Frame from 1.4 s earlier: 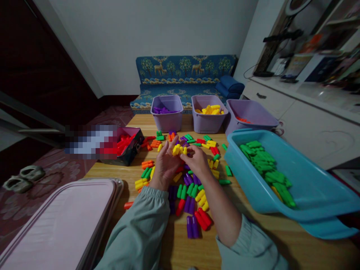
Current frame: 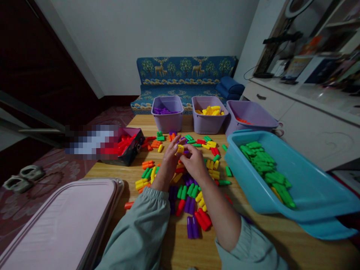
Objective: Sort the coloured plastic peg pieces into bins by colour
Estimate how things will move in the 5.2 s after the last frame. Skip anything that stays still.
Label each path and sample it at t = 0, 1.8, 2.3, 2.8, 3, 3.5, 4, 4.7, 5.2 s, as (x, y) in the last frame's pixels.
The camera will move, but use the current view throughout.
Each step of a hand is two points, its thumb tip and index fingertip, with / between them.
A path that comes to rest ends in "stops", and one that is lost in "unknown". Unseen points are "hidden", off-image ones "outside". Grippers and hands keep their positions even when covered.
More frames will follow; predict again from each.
bunch of yellow peg pieces: (180, 150) (176, 151) (177, 153) (211, 104) (213, 107) hidden hidden hidden hidden
left hand: (179, 145)/(182, 136) (174, 142)/(177, 136) (174, 142)/(179, 136) (171, 142)/(178, 138) (171, 142)/(177, 138) (171, 142)/(177, 138) (177, 144)/(177, 140) (163, 136)/(155, 128) (171, 147)/(163, 140)
right hand: (179, 154)/(178, 150) (176, 152)/(176, 149) (178, 150)/(179, 148) (215, 99)/(208, 102) (218, 96)/(210, 100) (202, 139)/(206, 133) (194, 153)/(192, 150) (190, 157)/(189, 157) (190, 157)/(189, 156)

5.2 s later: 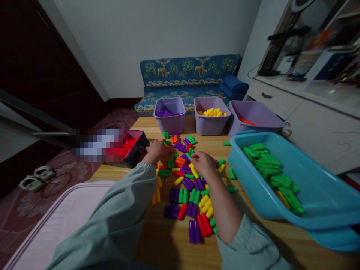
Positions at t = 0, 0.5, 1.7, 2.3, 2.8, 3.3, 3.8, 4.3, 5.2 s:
bunch of green peg pieces: hidden hidden hidden hidden hidden (192, 156) (183, 157) (185, 154) (199, 142)
left hand: (173, 149)/(166, 142) (180, 137)/(179, 131) (183, 170)/(185, 162) (189, 184)/(192, 170) (182, 171)/(186, 167) (185, 161)/(183, 161) (182, 155)/(183, 155) (187, 157)/(190, 156) (186, 156)/(187, 152)
right hand: (192, 159)/(192, 158) (193, 159)/(191, 158) (196, 153)/(194, 153) (203, 179)/(200, 167) (196, 166)/(198, 159) (193, 160)/(194, 158) (184, 161)/(185, 156) (186, 160)/(183, 155) (193, 145)/(196, 143)

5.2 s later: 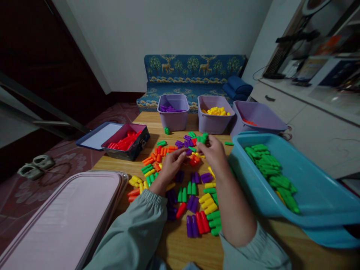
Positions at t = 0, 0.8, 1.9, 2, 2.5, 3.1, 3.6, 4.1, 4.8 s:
bunch of green peg pieces: hidden hidden (155, 154) (158, 150) (177, 157) (176, 158) (180, 157) (181, 150) (187, 151)
left hand: (189, 152)/(189, 148) (186, 154)/(188, 151) (157, 159)/(158, 154) (163, 155)/(163, 149) (176, 161)/(183, 153) (178, 161)/(184, 153) (179, 146)/(186, 146) (184, 154)/(183, 144) (185, 152)/(187, 145)
right hand: (196, 141)/(199, 139) (263, 140)/(256, 135) (192, 158)/(193, 145) (191, 158)/(192, 146) (196, 152)/(193, 153) (204, 151)/(198, 148) (178, 155)/(180, 151) (182, 153)/(185, 148) (183, 152)/(184, 151)

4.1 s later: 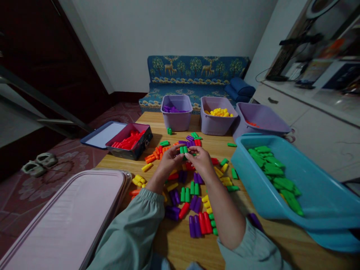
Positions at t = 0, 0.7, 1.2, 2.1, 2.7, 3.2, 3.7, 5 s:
bunch of green peg pieces: (184, 150) (190, 151) (258, 137) hidden hidden hidden hidden hidden
yellow peg piece: hidden hidden (204, 164) (202, 162) (193, 158) (181, 152) (185, 153) hidden
left hand: (187, 154)/(186, 145) (188, 152)/(190, 146) (185, 151)/(185, 148) (190, 173)/(196, 165) (181, 152)/(179, 148) (190, 152)/(190, 149) (188, 155)/(188, 145) (184, 139)/(185, 142)
right hand: (185, 153)/(188, 149) (186, 152)/(187, 151) (260, 139)/(256, 136) (204, 169)/(199, 159) (194, 152)/(192, 153) (187, 155)/(184, 151) (186, 159)/(183, 152) (193, 155)/(190, 153)

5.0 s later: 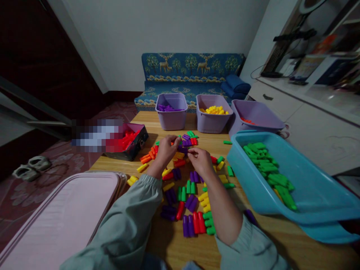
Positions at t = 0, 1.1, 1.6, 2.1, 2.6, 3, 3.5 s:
pile of mixed coloured peg pieces: (182, 178) (177, 170) (175, 174) (177, 168) (182, 165) (184, 162) (185, 161)
single purple peg: (250, 218) (250, 218) (250, 218) (250, 218) (250, 218) (250, 218) (241, 208)
left hand: (179, 138)/(180, 141) (201, 171)/(203, 162) (162, 185)/(157, 166) (158, 196)/(149, 179) (178, 192)/(175, 175) (172, 206)/(173, 179) (191, 207)/(181, 172)
right hand: (189, 154)/(186, 152) (197, 148)/(194, 147) (189, 150)/(186, 149) (170, 235)/(163, 195) (184, 201)/(185, 178) (187, 202)/(181, 185) (228, 227)/(226, 203)

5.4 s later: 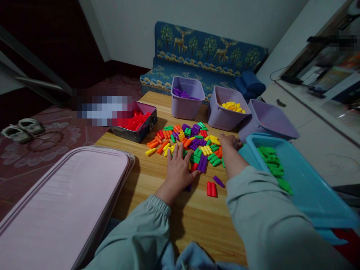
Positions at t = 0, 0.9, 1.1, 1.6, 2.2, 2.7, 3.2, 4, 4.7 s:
pile of mixed coloured peg pieces: (188, 146) (195, 151) (198, 152) (203, 147) stops
green multi-peg piece: hidden hidden hidden hidden hidden hidden hidden (197, 162) (186, 142)
left hand: (199, 171)/(192, 151) (172, 149)/(170, 142) (185, 148)/(185, 141) (175, 162)/(177, 159) (164, 170)/(167, 165) (179, 151)/(181, 148) (201, 172)/(203, 159) (201, 169)/(199, 160) (193, 146)/(189, 151)

